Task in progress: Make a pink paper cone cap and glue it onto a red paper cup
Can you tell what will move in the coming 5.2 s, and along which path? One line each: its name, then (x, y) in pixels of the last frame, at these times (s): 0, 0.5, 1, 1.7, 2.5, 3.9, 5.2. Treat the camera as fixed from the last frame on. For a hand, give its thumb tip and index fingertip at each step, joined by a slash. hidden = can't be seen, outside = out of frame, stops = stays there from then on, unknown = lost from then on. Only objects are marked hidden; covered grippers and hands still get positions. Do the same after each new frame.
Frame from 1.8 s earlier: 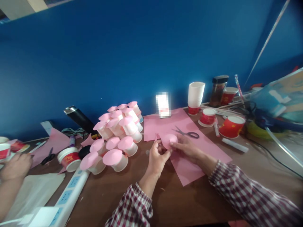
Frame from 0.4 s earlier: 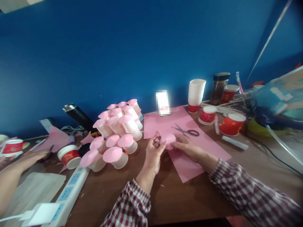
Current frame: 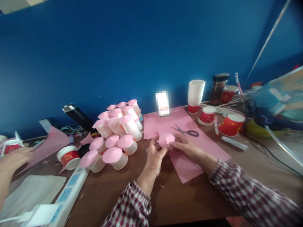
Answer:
pink paper cone cap: (166, 139) (166, 139) (165, 138) (167, 141) (162, 147) (167, 147) (166, 150)
left hand: (168, 144)/(160, 135) (168, 143)/(160, 134) (169, 144)/(158, 133) (157, 138)/(162, 135) (163, 142)/(161, 139) (172, 147)/(168, 141) (166, 143)/(162, 138)

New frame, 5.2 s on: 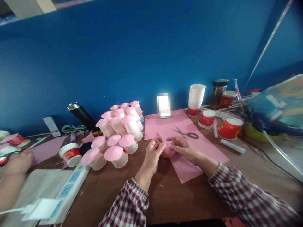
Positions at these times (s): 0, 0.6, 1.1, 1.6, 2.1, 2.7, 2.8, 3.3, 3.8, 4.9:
left hand: (166, 144)/(163, 138) (164, 143)/(161, 137) (164, 142)/(160, 137) (161, 140)/(161, 138) (167, 144)/(163, 138) (168, 146)/(164, 139) (167, 145)/(165, 139) (167, 144)/(165, 140) (169, 145)/(169, 144) (169, 145)/(167, 143)

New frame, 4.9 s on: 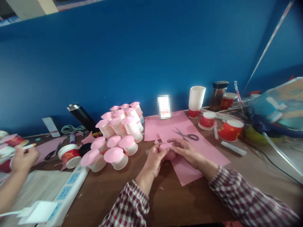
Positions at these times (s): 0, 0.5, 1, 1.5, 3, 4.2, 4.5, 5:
pink paper cone cap: (168, 151) (164, 149) (165, 148) (163, 146) (162, 146) (163, 148) stops
black-handled scissors: (187, 136) (185, 137) (183, 136) (183, 136) (174, 150) stops
left hand: (170, 147)/(168, 144) (168, 145)/(166, 142) (168, 145)/(166, 143) (164, 143)/(162, 140) (163, 142)/(163, 140) (165, 144)/(163, 143) stops
right hand: (171, 146)/(168, 141) (188, 134)/(188, 131) (188, 140)/(191, 142) (184, 137)/(185, 136) (175, 154)/(170, 150) (174, 155)/(169, 154) stops

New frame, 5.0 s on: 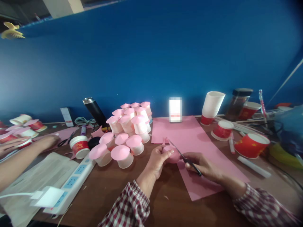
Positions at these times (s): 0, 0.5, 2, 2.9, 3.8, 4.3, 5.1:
pink paper cone cap: (171, 154) (171, 155) (170, 155) (170, 156) (169, 157) (169, 152) (152, 153)
black-handled scissors: (185, 160) (185, 160) (186, 159) (187, 160) (188, 161) (197, 145) (194, 147)
left hand: (175, 150)/(173, 148) (175, 150)/(173, 149) (173, 148)/(172, 150) (172, 149)/(170, 150) (173, 149)/(170, 152) (168, 145)/(169, 145) (147, 149)/(144, 144)
right hand: (185, 165)/(179, 161) (185, 164)/(179, 162) (185, 164)/(182, 162) (185, 165)/(183, 166) (186, 166)/(184, 165) (196, 148)/(199, 143) (199, 151)/(198, 147)

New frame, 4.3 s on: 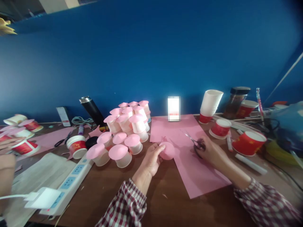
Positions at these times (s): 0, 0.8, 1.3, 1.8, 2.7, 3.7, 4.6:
pink paper cone cap: (167, 151) (150, 152) (166, 169) (181, 166) (189, 153) (188, 155) (188, 156)
black-handled scissors: (196, 144) (192, 146) (189, 143) (189, 145) (189, 149) stops
large red paper cup: (249, 143) (249, 143) (249, 143) (249, 143) (249, 143) (258, 137) hidden
left hand: (166, 144)/(167, 144) (145, 148)/(142, 143) (162, 165)/(158, 156) (178, 161)/(173, 155) (185, 149)/(182, 143) (185, 150)/(183, 145) (186, 150)/(183, 145)

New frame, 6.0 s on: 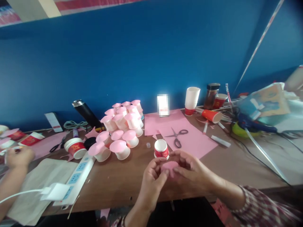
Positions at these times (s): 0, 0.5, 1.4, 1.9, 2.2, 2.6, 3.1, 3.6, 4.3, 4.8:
pink paper cone cap: (170, 169) (198, 140) (190, 143) hidden hidden hidden hidden hidden hidden hidden
white glue tube: (221, 141) (220, 139) (220, 135) (176, 134) (179, 136) (177, 139) (175, 142) (178, 137) (177, 136) (171, 145)
left hand: (168, 168)/(165, 160) (165, 156)/(155, 143) (166, 153)/(155, 139) (164, 153)/(156, 142) (165, 153)/(157, 142) (167, 154)/(158, 142) (168, 154)/(159, 142) (166, 152)/(158, 140) (165, 152)/(159, 139) (174, 148)/(171, 143)
right hand: (174, 168)/(169, 155) (195, 137)/(193, 131) (219, 137)/(217, 134) (174, 135)/(173, 131) (177, 135)/(176, 133) (175, 139)/(175, 139) (173, 142)/(173, 140) (175, 137)/(176, 138) (176, 137)/(175, 136) (172, 148)/(175, 143)

